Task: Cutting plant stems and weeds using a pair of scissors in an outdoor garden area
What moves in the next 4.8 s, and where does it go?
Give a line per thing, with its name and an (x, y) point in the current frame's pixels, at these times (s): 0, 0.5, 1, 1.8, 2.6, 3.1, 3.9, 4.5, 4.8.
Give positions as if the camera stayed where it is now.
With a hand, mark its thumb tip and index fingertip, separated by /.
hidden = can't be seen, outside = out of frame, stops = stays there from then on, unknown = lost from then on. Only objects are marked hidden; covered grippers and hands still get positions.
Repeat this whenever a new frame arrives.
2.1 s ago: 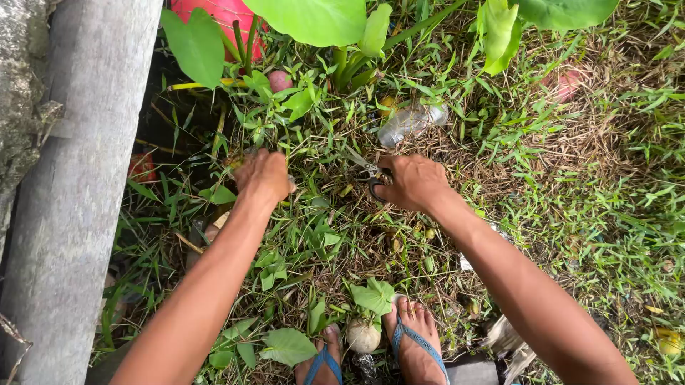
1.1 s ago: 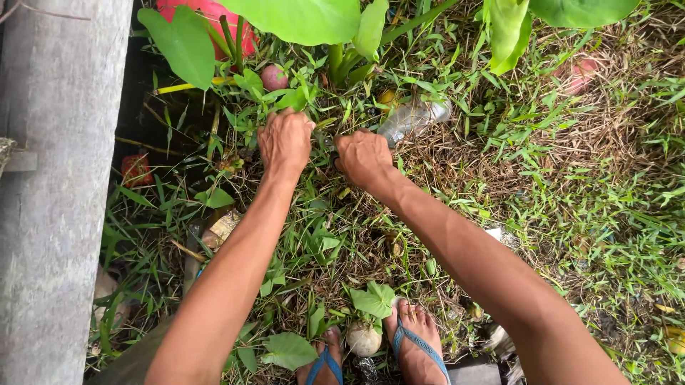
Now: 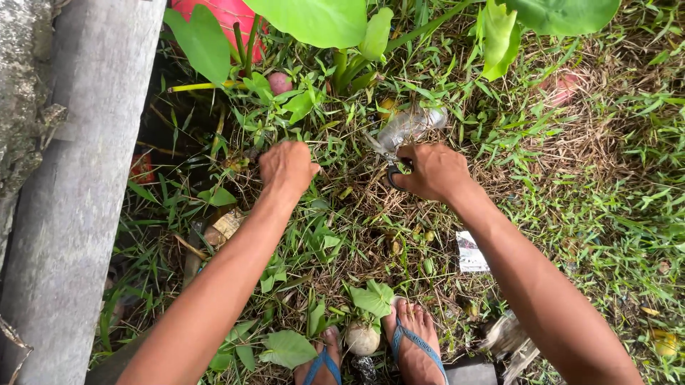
black-handled scissors: (390, 159) (362, 167) (357, 170) (366, 175) (330, 164) (318, 166) (353, 185) (372, 175) (358, 169)
left hand: (308, 169)/(304, 165) (324, 152)/(324, 156) (324, 154)/(322, 161) (271, 200)/(276, 207) (294, 157)/(297, 157) (285, 157)/(288, 162) (266, 191)/(270, 195) (318, 167)/(316, 154) (315, 155)/(317, 154)
right hand: (389, 179)/(404, 165) (370, 181)/(378, 175) (355, 178)/(376, 176) (384, 166)/(393, 168) (349, 150)/(361, 159) (332, 180)/(338, 174) (356, 202)/(364, 181) (374, 189)/(393, 181) (363, 179)/(379, 174)

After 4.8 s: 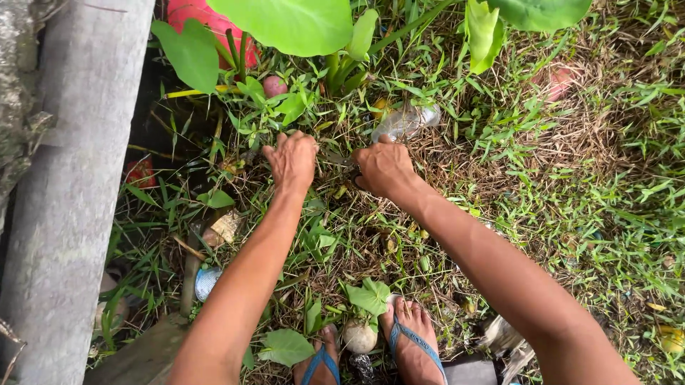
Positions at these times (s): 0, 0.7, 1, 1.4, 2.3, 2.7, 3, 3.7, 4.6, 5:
black-handled scissors: (352, 166) (364, 156) (375, 157) (325, 156) (350, 150) (415, 170) (410, 176) (363, 151) (378, 144) (374, 152)
left hand: (310, 152)/(311, 152) (279, 157)/(283, 134) (288, 160)/(294, 155) (296, 156)/(298, 158) (272, 169)/(278, 175) (289, 181)/(297, 183) (315, 165)/(320, 170) (322, 149)/(326, 155) (354, 109)/(354, 112) (348, 115)/(347, 123)
right hand: (356, 175)/(373, 170) (372, 174)/(378, 151) (383, 150)/(399, 152) (340, 164)/(350, 163) (368, 148)/(379, 153) (422, 185)/(423, 165) (407, 192)/(431, 172) (376, 149)/(385, 157) (375, 152)/(397, 149) (377, 155)/(389, 146)

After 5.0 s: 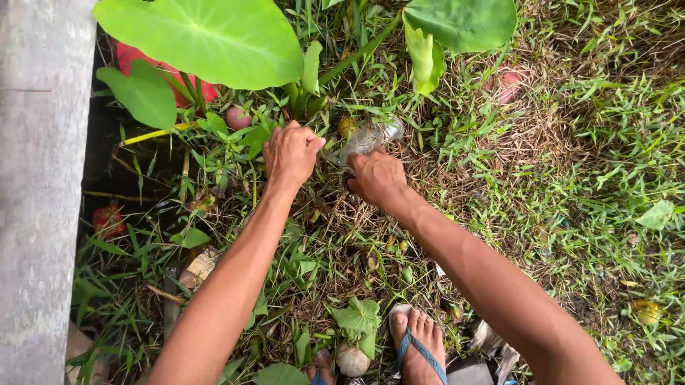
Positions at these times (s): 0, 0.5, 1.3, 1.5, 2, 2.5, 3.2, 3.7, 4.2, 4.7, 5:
black-handled scissors: (347, 171) (374, 205) (365, 174) (345, 162) (345, 174) (357, 199) (417, 178) (406, 158) (387, 158) (387, 174) (380, 226)
left hand: (317, 140)/(316, 148) (297, 231)/(294, 216) (313, 143)/(311, 141) (298, 140)/(299, 144) (295, 175)/(301, 179) (262, 221)/(263, 220) (284, 210)/(285, 221) (347, 139)/(341, 131) (355, 134)/(353, 142) (330, 153)/(338, 157) (328, 179)/(322, 146)
right hand: (351, 174)/(361, 164) (383, 226)/(375, 208) (368, 182)/(383, 173) (346, 173)/(358, 166) (345, 190)/(359, 172) (365, 218)/(356, 203) (424, 191)/(426, 173) (413, 171)/(409, 159) (388, 170)/(406, 164) (389, 195)/(400, 181) (371, 226)/(371, 221)

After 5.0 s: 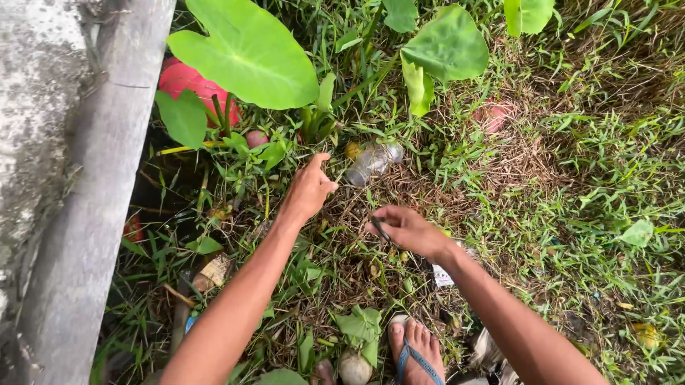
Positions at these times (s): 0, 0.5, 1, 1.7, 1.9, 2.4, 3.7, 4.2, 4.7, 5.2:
black-handled scissors: (380, 228) (354, 241) (346, 252) (361, 239) (362, 235) (403, 170) (395, 161) (335, 149) (328, 135) (326, 144)
small rolled pale-green taro leaf: (325, 92) (325, 92) (325, 92) (325, 92) (325, 92) (325, 92) (318, 99) (298, 108) (290, 110) (292, 115)
left hand: (334, 186)/(329, 158) (322, 213)/(309, 173) (312, 224)/(305, 194) (297, 243)/(296, 233) (296, 244)/(295, 235) (332, 145)/(328, 140) (318, 111)/(309, 103) (290, 117)/(286, 126) (286, 119)/(279, 129) (289, 122)/(275, 125)
right hand: (371, 227)/(372, 225) (342, 242)/(345, 242) (333, 253)/(337, 254) (352, 242)/(353, 232) (355, 240)/(355, 226) (394, 172)/(401, 165) (392, 170)/(396, 161) (330, 159)/(334, 156) (328, 139)/(330, 139) (317, 156)/(333, 153)

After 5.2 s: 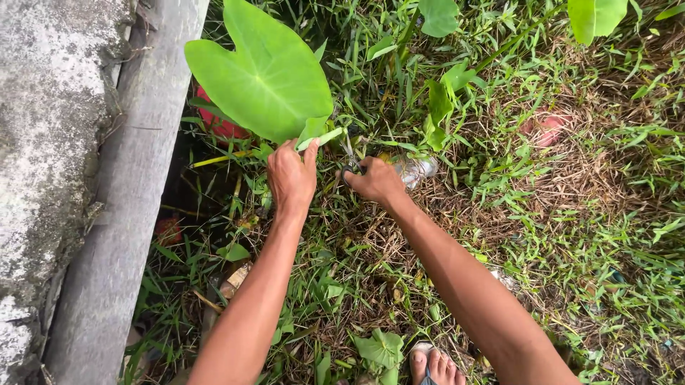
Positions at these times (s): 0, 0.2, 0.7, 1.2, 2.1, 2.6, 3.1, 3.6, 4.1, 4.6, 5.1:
black-handled scissors: (352, 163) (343, 156) (355, 172) (351, 175) (335, 162) (376, 196) (358, 227) (328, 255) (318, 254) (326, 248) (349, 240)
small rolled pale-green taro leaf: (316, 135) (310, 139) (310, 141) (300, 144) (293, 162) (279, 194) (282, 233) (275, 204) (277, 205) (276, 200) (276, 207)
left hand: (313, 142)/(299, 144) (308, 149)/(295, 151) (309, 148)/(295, 152) (304, 153)/(292, 161) (286, 179)/(282, 187) (274, 203)/(272, 217) (266, 237)/(260, 243) (265, 223)/(261, 232) (271, 230)/(269, 239) (263, 220)/(260, 230) (262, 229)/(257, 232)
right hand: (341, 176)/(360, 170) (336, 169)/(349, 165) (354, 193)/(371, 178) (356, 189)/(371, 174) (348, 181)/(355, 178) (380, 214)/(388, 199) (367, 242)/(364, 227) (342, 276)/(343, 245) (331, 267)/(342, 248) (337, 278)/(347, 244) (355, 261)/(359, 236)

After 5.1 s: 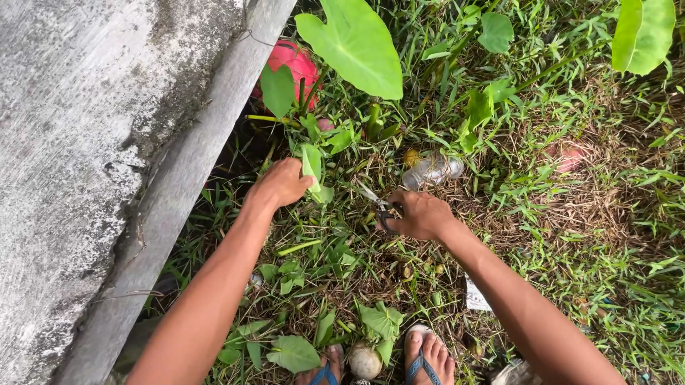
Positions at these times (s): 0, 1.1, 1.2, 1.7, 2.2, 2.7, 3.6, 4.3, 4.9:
black-handled scissors: (381, 205) (374, 193) (366, 185) (330, 178) (329, 185) (329, 176) (346, 186) (351, 190) (329, 191)
small rolled pale-green taro leaf: (312, 170) (318, 189) stops
left hand: (306, 178)/(298, 181) (311, 163)/(304, 151) (317, 153)/(307, 132) (308, 137)/(306, 135) (306, 141)/(303, 146) (304, 148)/(304, 153) (299, 166)/(299, 163) (305, 173)/(292, 161) (303, 169)/(304, 174)
right hand: (384, 224)/(390, 205) (376, 207)/(376, 193) (370, 197)/(372, 185) (331, 188)/(340, 179) (335, 193)/(341, 192) (339, 187)/(344, 177) (344, 204)/(354, 188) (352, 197)/(367, 197) (335, 196)/(348, 196)

